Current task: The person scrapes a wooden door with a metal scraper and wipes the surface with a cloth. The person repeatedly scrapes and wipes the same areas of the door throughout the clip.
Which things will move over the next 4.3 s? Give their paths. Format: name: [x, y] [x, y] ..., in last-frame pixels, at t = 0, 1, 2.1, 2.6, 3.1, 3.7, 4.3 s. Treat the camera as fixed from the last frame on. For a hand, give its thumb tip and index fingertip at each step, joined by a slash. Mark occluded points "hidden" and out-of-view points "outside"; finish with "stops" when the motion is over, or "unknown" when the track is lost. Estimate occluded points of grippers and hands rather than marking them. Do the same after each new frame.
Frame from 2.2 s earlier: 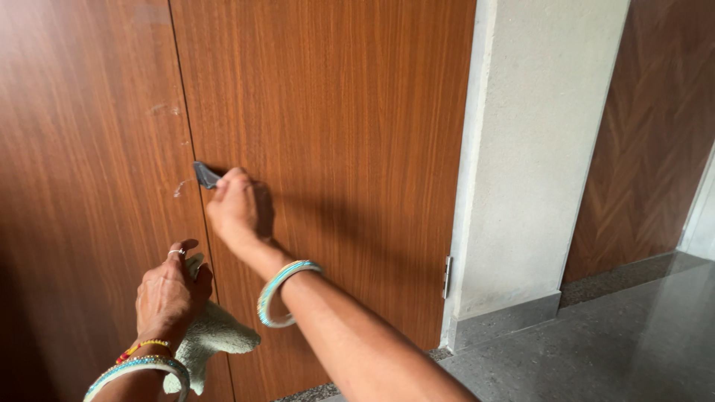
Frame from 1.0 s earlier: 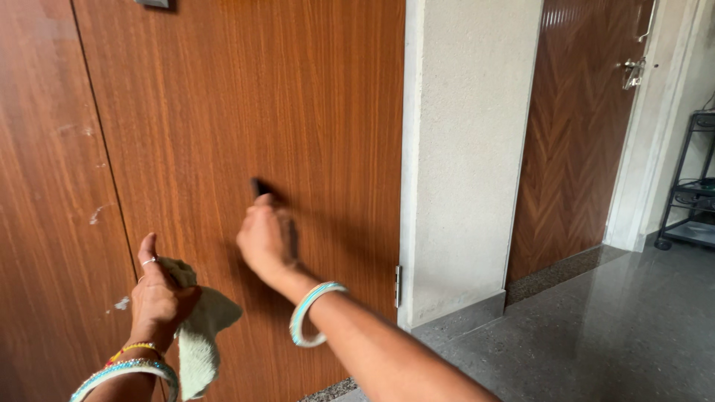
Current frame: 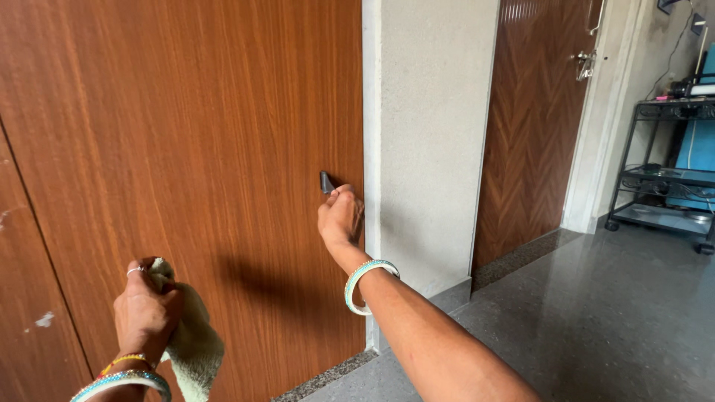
small black brush-like scraper: [327, 185] [239, 240] [225, 300] [303, 250] [350, 246] [251, 301] [324, 266]
pale green cloth: [192, 335] [184, 342] [215, 352] [236, 334] [254, 334] [241, 344] [251, 347]
left hand: [174, 288]/[154, 264] [180, 276]/[160, 267] [214, 282]/[197, 270] [235, 280]/[219, 269] [253, 284]/[238, 274] [240, 287]/[225, 279] [256, 295]/[242, 284]
right hand: [332, 198]/[332, 198] [262, 242]/[259, 244] [233, 307]/[227, 312] [323, 267]/[319, 263] [347, 268]/[351, 259] [268, 321]/[261, 313] [349, 287]/[347, 284]

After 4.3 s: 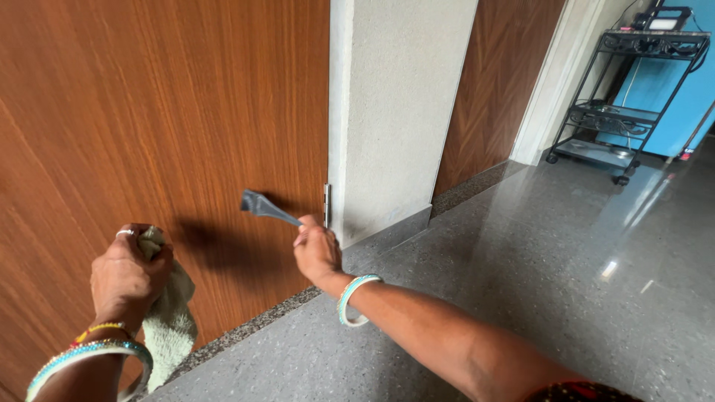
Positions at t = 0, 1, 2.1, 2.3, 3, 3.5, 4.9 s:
small black brush-like scraper: [268, 208] [232, 228] [290, 224] [256, 241] [322, 225] [256, 253] outside
pale green cloth: [169, 313] [221, 300] [230, 304] [216, 313] [225, 319] [178, 347] outside
left hand: [171, 247]/[149, 233] [223, 240]/[205, 226] [233, 248]/[217, 234] [218, 255]/[200, 241] [226, 263]/[210, 249] [177, 285]/[157, 271] outside
right hand: [301, 233]/[299, 229] [262, 256]/[259, 252] [287, 259]/[290, 247] [259, 281]/[261, 269] [323, 254]/[332, 242] [242, 299]/[249, 283] outside

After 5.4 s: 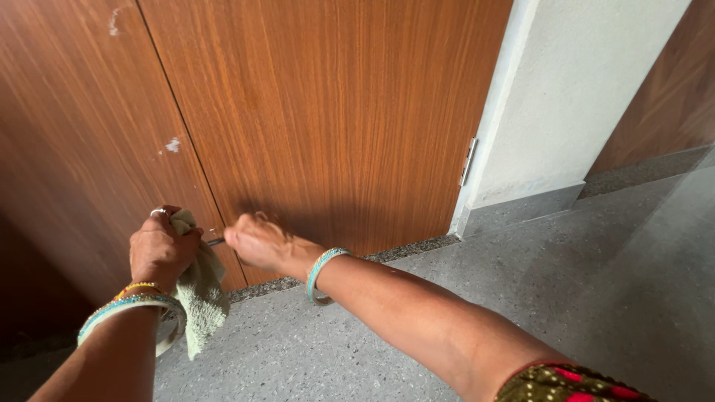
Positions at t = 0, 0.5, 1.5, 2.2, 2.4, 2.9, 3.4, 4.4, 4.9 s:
small black brush-like scraper: [214, 241] [158, 90] hidden [71, 5] [117, 146] [77, 156] outside outside outside
pale green cloth: [202, 286] [200, 275] [184, 286] [154, 282] [142, 290] [113, 297] [38, 271] outside outside
left hand: [200, 231]/[179, 215] [195, 218]/[175, 200] [174, 228]/[153, 209] [141, 218]/[117, 199] [127, 227]/[101, 208] [100, 233]/[76, 210] [14, 200]/outside outside outside
right hand: [249, 229]/[247, 241] [178, 94]/[175, 93] [193, 208]/[172, 199] [65, 54]/[23, 30] [124, 195]/[99, 179] [103, 136]/[80, 127] outside outside outside

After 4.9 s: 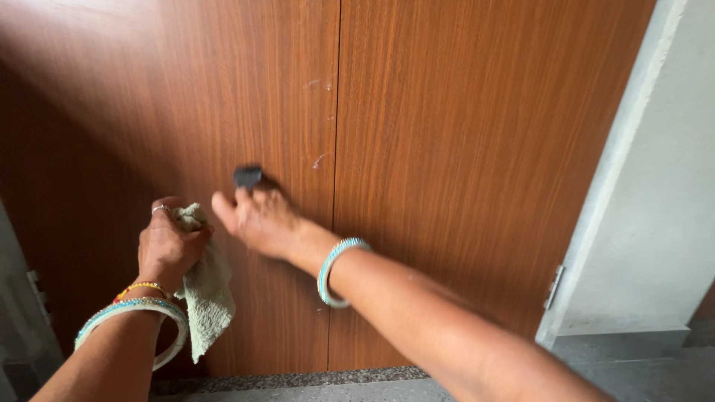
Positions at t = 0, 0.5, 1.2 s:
small black brush-like scraper: [248, 179] [238, 178] [249, 221]
pale green cloth: [208, 284] [188, 293] [201, 292]
left hand: [211, 229]/[176, 204] [197, 241]/[160, 212] [203, 238]/[164, 205]
right hand: [242, 203]/[232, 200] [248, 167]/[247, 174] [251, 240]/[248, 239]

